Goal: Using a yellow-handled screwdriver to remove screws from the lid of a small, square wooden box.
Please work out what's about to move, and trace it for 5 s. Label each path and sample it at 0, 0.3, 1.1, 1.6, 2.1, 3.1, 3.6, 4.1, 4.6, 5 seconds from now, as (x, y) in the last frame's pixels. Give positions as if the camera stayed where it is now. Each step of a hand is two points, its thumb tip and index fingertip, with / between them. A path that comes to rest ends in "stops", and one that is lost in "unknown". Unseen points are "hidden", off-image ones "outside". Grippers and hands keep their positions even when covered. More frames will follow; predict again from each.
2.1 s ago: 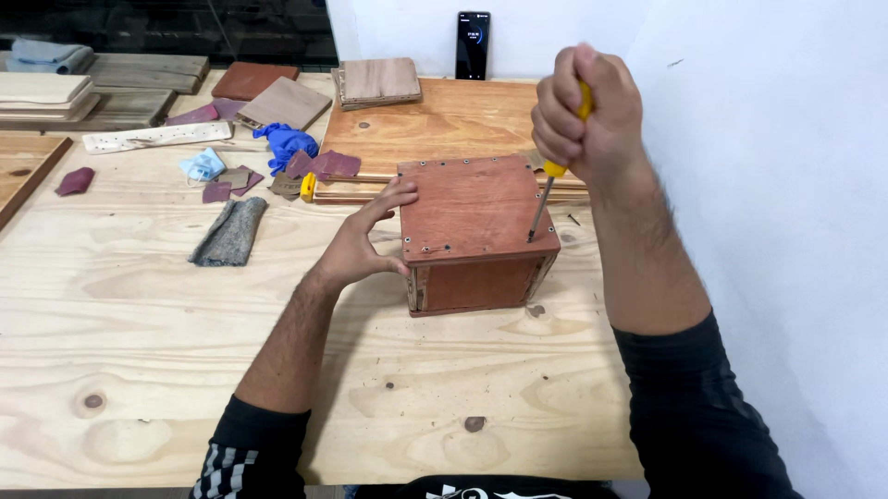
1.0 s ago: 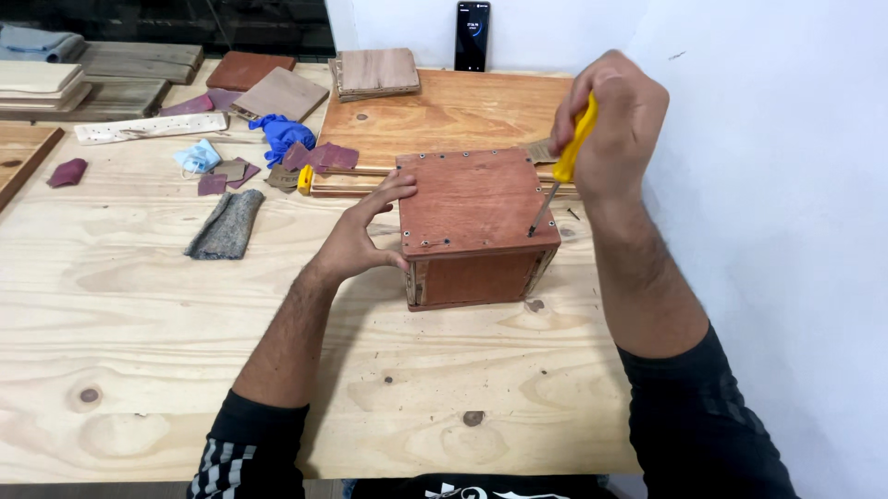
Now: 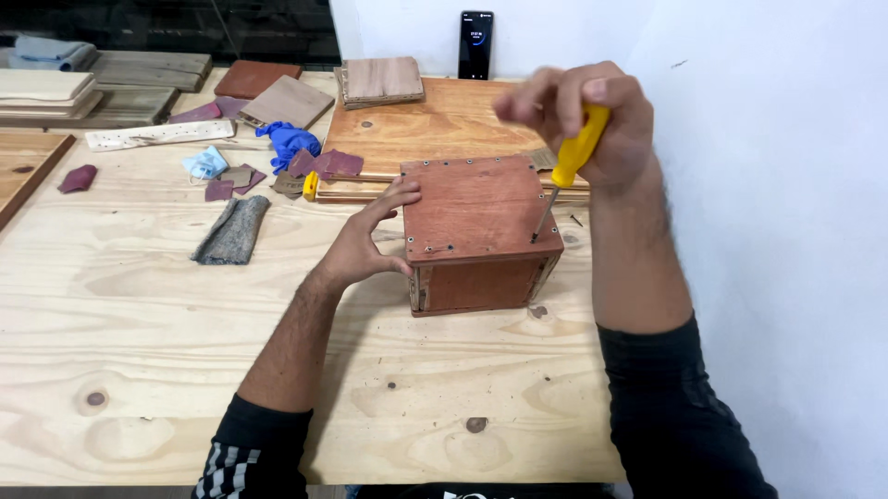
yellow-handled screwdriver: (565, 172) (547, 164) (559, 166) (542, 166) (548, 176) (593, 136) (539, 206) (585, 96) (580, 102) (559, 175)
left hand: (411, 273)/(417, 196) (411, 273)/(416, 196) (412, 273)/(416, 196) (410, 274)/(414, 196) (412, 272)/(416, 197) (620, 94)/(627, 124) (563, 34)/(577, 87) (619, 52)/(627, 99) (620, 61)/(611, 103) (651, 71)/(604, 133)
right hand: (582, 88)/(568, 132) (568, 61)/(547, 109) (565, 68)/(564, 116) (552, 77)/(532, 115) (564, 86)/(553, 125) (577, 195)/(557, 176) (541, 228)/(524, 209) (544, 226)/(556, 245) (544, 229)/(558, 242) (524, 226)/(522, 227)

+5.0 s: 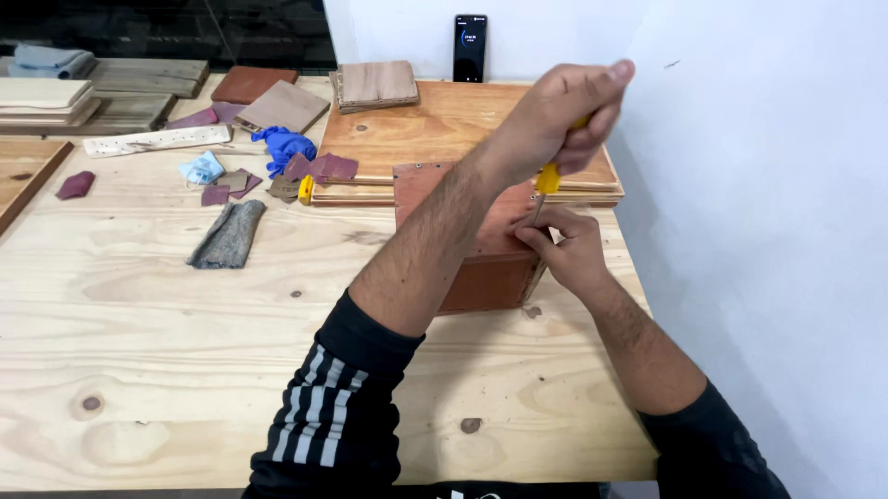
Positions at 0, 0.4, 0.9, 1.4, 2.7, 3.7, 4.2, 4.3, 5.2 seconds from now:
yellow-handled screwdriver: (549, 176) (553, 191) (552, 185) (553, 192) (576, 115) (584, 112) (557, 182) (541, 166) (347, 227)
small reddish wooden box: (472, 237) (472, 237) (472, 237) (472, 237) (472, 237) (472, 237) (481, 219) (484, 221) (456, 242)
left hand: (639, 72)/(593, 134) (639, 94)/(575, 131) (641, 80)/(576, 123) (637, 91)/(572, 137) (639, 90)/(602, 142) (626, 76)/(581, 132) (659, 107)/(590, 144) (636, 70)/(580, 121) (397, 211)/(388, 223)
right hand: (519, 226)/(516, 228) (514, 230)/(525, 237) (521, 224)/(523, 228) (524, 223)/(529, 235) (520, 231)/(530, 239) (520, 227)/(543, 237) (510, 228)/(529, 231) (502, 240)/(519, 224) (524, 222)/(543, 185)

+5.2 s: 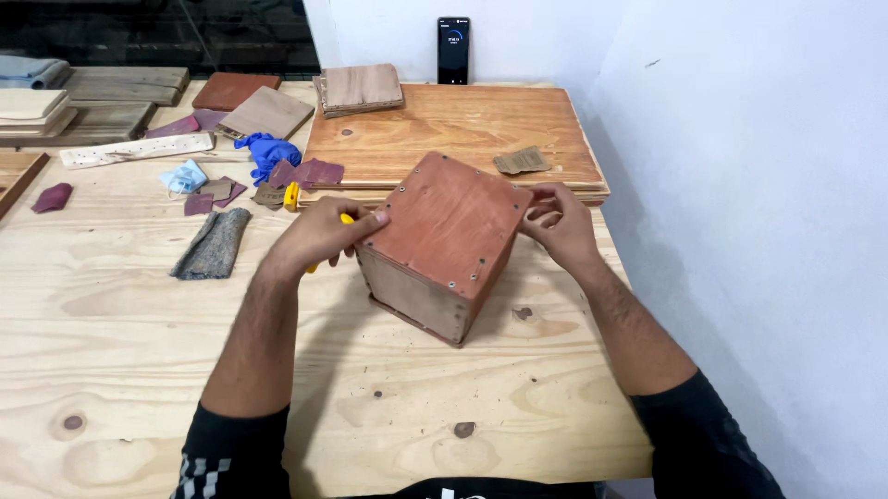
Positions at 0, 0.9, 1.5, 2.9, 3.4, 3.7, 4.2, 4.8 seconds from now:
yellow-handled screwdriver: (333, 236) (423, 255) (460, 254) (595, 252) (583, 252) (578, 249) (571, 240) (552, 234)
small reddish wooden box: (444, 247) (480, 228) stops
left hand: (383, 218)/(375, 231) (464, 271)/(429, 207) (507, 238)/(504, 220) (506, 236)/(504, 225) (506, 241)/(504, 231) (504, 242)/(500, 237) stops
right hand: (511, 225)/(528, 187) (561, 210)/(563, 209) (501, 238)/(504, 230) (598, 272)/(587, 257) (585, 269)/(574, 246) (581, 264)/(570, 240) (573, 257)/(563, 233) (566, 239)/(564, 221)

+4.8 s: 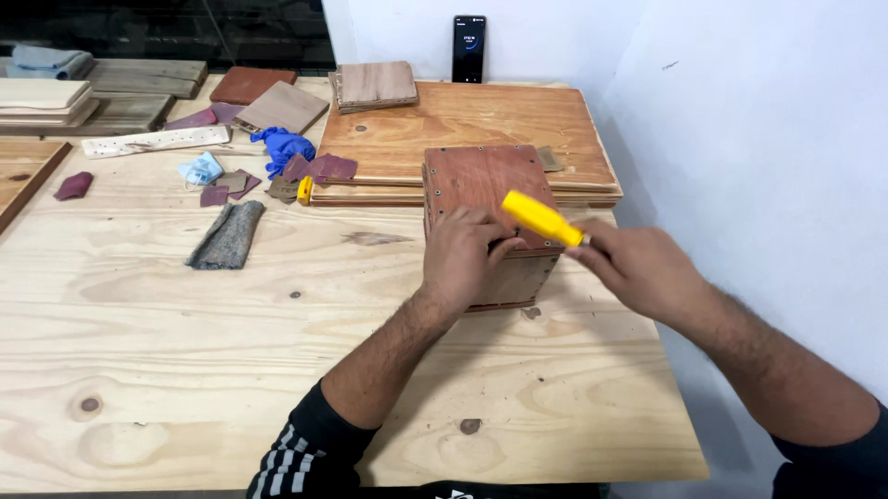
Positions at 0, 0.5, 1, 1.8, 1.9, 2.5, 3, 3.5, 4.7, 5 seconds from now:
yellow-handled screwdriver: (566, 234) (554, 228) (553, 222) (563, 197) (625, 151) (576, 130) (535, 152) (540, 149) (548, 135) (536, 152)
left hand: (520, 241)/(511, 237) (520, 238)/(511, 236) (520, 238)/(510, 241) (524, 235)/(513, 240) (522, 238)/(510, 243) (518, 244)/(514, 240) (517, 243)/(514, 241) (514, 243)/(512, 241) (593, 156)/(552, 156) (564, 157)/(557, 162)
right hand: (581, 239)/(578, 221) (567, 233)/(579, 228) (558, 230)/(570, 225) (554, 211)/(576, 216) (594, 176)/(585, 173) (600, 62)/(606, 27) (562, 87)/(555, 55) (560, 93)/(549, 49) (557, 98)/(541, 81) (522, 93)/(523, 110)

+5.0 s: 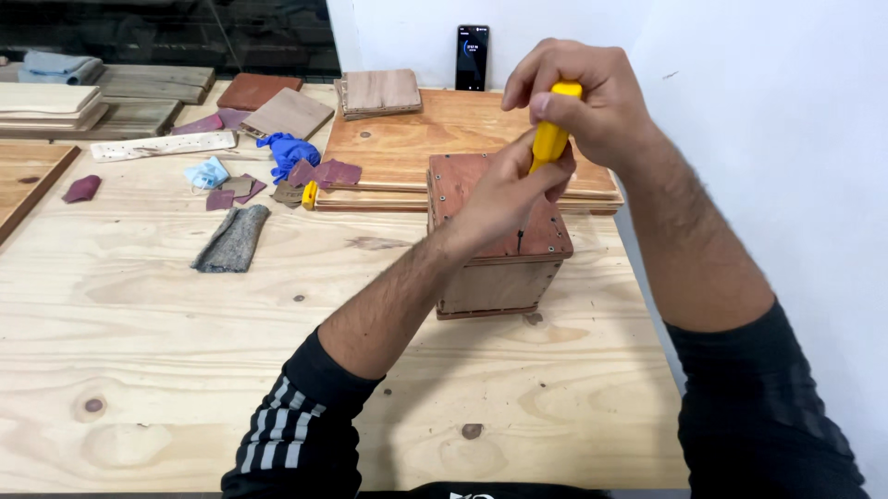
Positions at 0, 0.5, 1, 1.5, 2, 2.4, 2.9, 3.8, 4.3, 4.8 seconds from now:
yellow-handled screwdriver: (542, 155) (522, 164) (546, 158) (549, 158) (551, 151) (557, 161) (557, 160) (540, 165) (546, 151) (539, 165)
left hand: (570, 161)/(563, 166) (526, 257)/(513, 249) (523, 247)/(516, 246) (524, 256)/(513, 245) (522, 243)/(514, 244) (522, 242)/(517, 243) (528, 260)/(518, 240) stops
right hand: (530, 98)/(530, 114) (503, 65)/(519, 115) (554, 69)/(532, 95) (563, 64)/(544, 99) (558, 72)/(533, 94) (588, 72)/(554, 91) (566, 65)/(548, 84) (555, 63)/(529, 92) (566, 44)/(543, 83) (566, 45)/(530, 105)

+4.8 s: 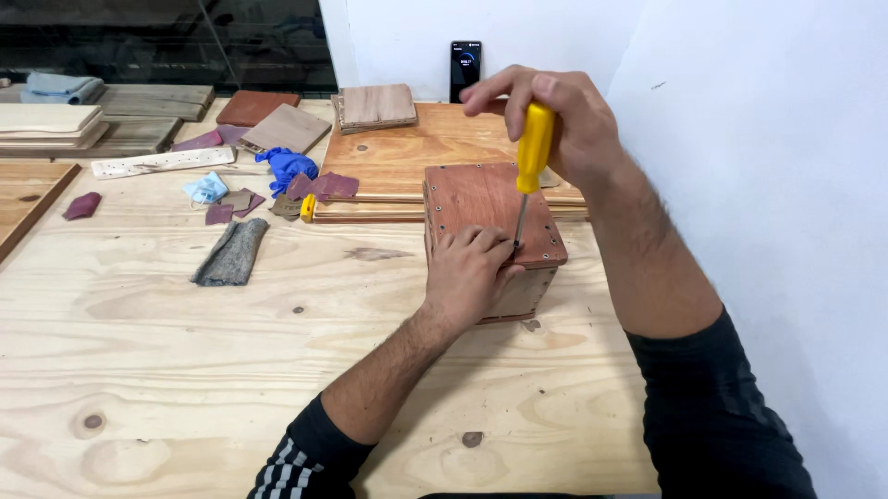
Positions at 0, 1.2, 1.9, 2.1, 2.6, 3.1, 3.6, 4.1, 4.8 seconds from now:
right hand: (549, 64)/(517, 121) (540, 57)/(523, 113) (549, 87)/(534, 119) (544, 53)/(530, 105) (558, 62)/(535, 104) (533, 79)/(524, 117) (531, 84)/(523, 123) (523, 89)/(510, 113) (544, 72)/(536, 115)

